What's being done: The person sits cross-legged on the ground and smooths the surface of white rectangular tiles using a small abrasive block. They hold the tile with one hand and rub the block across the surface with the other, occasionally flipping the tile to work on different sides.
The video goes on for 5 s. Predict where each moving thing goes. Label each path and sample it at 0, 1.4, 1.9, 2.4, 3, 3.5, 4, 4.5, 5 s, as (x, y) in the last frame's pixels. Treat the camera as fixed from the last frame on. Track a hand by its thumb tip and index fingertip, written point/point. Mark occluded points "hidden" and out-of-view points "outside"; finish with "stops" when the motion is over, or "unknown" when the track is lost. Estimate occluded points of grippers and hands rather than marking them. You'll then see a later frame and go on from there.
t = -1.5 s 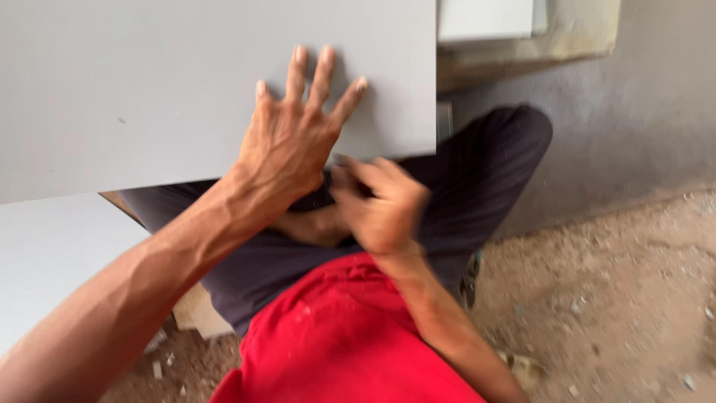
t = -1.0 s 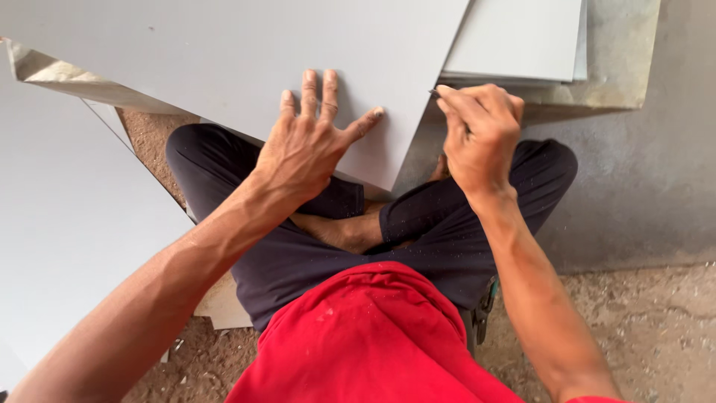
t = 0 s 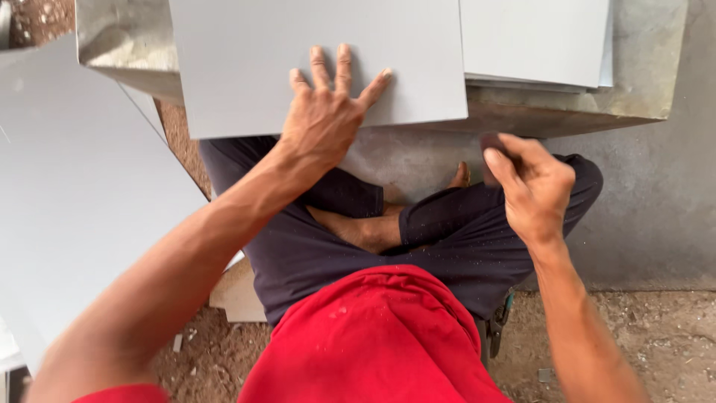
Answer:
small dark abrasive block: (492, 154) (365, 141) (471, 160) (455, 169) (438, 130) (467, 194) (305, 217) (230, 269) (394, 246)
plain grey-white rectangular sheet: (319, 50) (299, 83) (307, 85) (302, 89) (283, 70) (296, 77) (142, 180) (31, 250) (81, 203)
mottled grey-white rectangular sheet: (531, 39) (531, 39) (531, 39) (531, 39) (531, 39) (531, 39) (531, 39) (531, 39) (370, 15)
left hand: (353, 114)/(398, 59) (328, 144)/(381, 88) (329, 146)/(375, 96) (325, 142)/(371, 88) (304, 147)/(347, 107) (365, 244)/(370, 227) (141, 317)/(151, 332) (54, 375)/(22, 385) (395, 5)/outside
right hand: (492, 162)/(497, 144) (367, 133)/(375, 129) (475, 169)/(476, 158) (452, 145)/(457, 147) (440, 155)/(441, 153) (461, 175)/(448, 180) (281, 235)/(288, 234) (212, 277)/(206, 273) (378, 242)/(378, 227)

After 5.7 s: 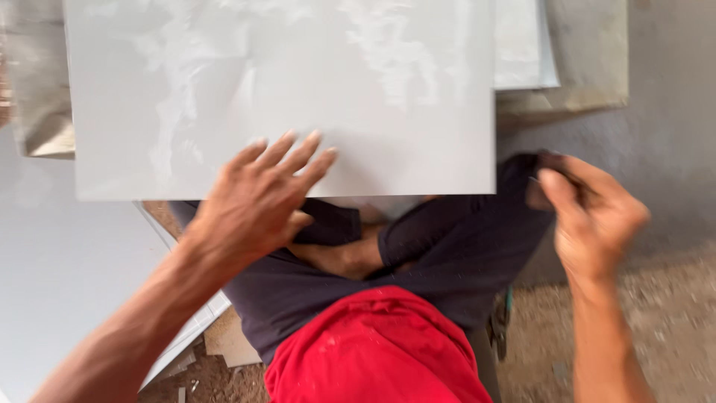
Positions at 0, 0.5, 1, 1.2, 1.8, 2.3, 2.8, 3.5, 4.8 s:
small dark abrasive block: (541, 182) (477, 95) (483, 178) (434, 181) (508, 201) (505, 217) (447, 181) (488, 161) (412, 193)
mottled grey-white rectangular sheet: (285, 84) (266, 83) (278, 99) (283, 103) (301, 105) (287, 91) (259, 89) (311, 101) (313, 111)
left hand: (321, 199)/(350, 136) (351, 181)/(406, 136) (371, 161)/(418, 117) (381, 174)/(418, 123) (385, 171)/(437, 127) (337, 163)/(411, 127) (354, 186)/(397, 139) (345, 182)/(380, 119) (351, 190)/(389, 127)
right hand: (547, 172)/(553, 156) (485, 107)/(478, 108) (488, 184)/(492, 176) (439, 174)/(443, 167) (506, 204)/(515, 191) (508, 196)/(517, 184) (459, 194)/(451, 180) (492, 166)/(494, 153) (416, 184)/(421, 185)

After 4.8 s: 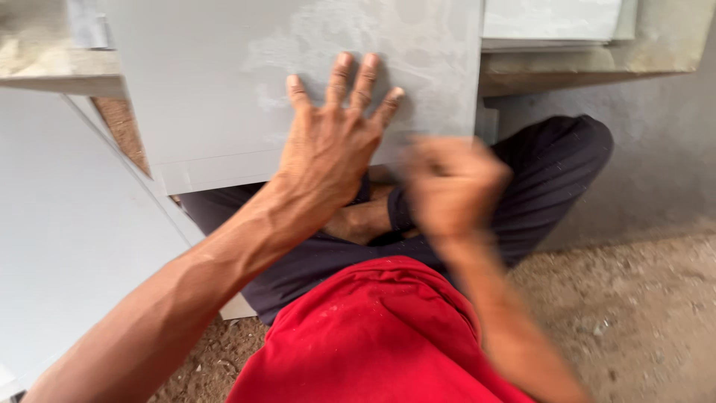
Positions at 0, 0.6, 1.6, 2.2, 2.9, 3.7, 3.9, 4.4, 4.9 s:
small dark abrasive block: (405, 163) (464, 157) (404, 95) (531, 158) (507, 134) (398, 204) (438, 163) (436, 146) (455, 151)
mottled grey-white rectangular sheet: (296, 67) (273, 69) (224, 60) (107, 41) (182, 66) (208, 19) (225, 27) (233, 32) (235, 38)
left hand: (339, 159)/(383, 88) (328, 146)/(375, 88) (288, 148)/(324, 89) (256, 149)/(237, 27) (229, 185)/(307, 161) (294, 145)/(362, 86) (302, 131)/(372, 79) (307, 129)/(378, 79) (306, 117)/(377, 77)
right hand: (410, 154)/(415, 156) (462, 162)/(469, 146) (402, 114)/(392, 110) (535, 146)/(517, 126) (499, 139)/(504, 123) (401, 188)/(390, 179) (426, 172)/(429, 166) (439, 122)/(444, 120) (437, 140)/(443, 137)

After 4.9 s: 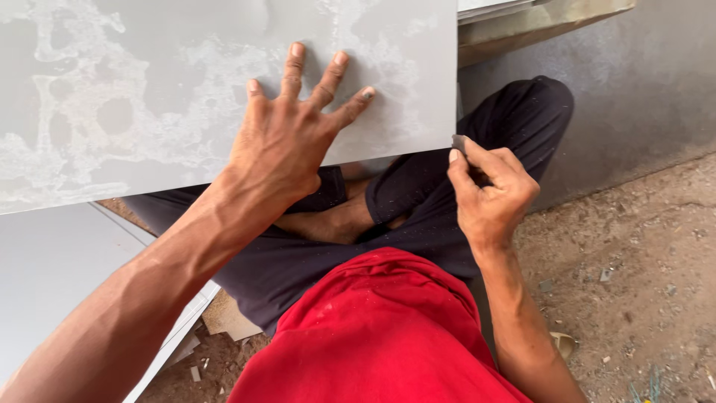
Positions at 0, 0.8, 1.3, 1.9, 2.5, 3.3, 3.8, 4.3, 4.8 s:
small dark abrasive block: (464, 154) (489, 174) (418, 69) (542, 162) (385, 58) (420, 134) (350, 171) (444, 155) (430, 154)
mottled grey-white rectangular sheet: (218, 78) (207, 78) (213, 89) (240, 112) (223, 111) (241, 102) (251, 97) (236, 102) (220, 112)
left hand: (304, 143)/(370, 90) (270, 148)/(343, 95) (304, 150)/(341, 100) (237, 209)/(262, 155) (275, 184)/(318, 138) (300, 162)/(340, 101) (317, 186)/(341, 100) (293, 171)/(335, 109) (287, 174)/(327, 106)
right hand: (443, 146)/(449, 142) (461, 149)/(466, 144) (421, 86)/(410, 82) (537, 151)/(517, 142) (392, 62)/(383, 62) (401, 130)/(406, 116) (347, 159)/(355, 144) (451, 154)/(445, 143) (420, 131)/(426, 129)

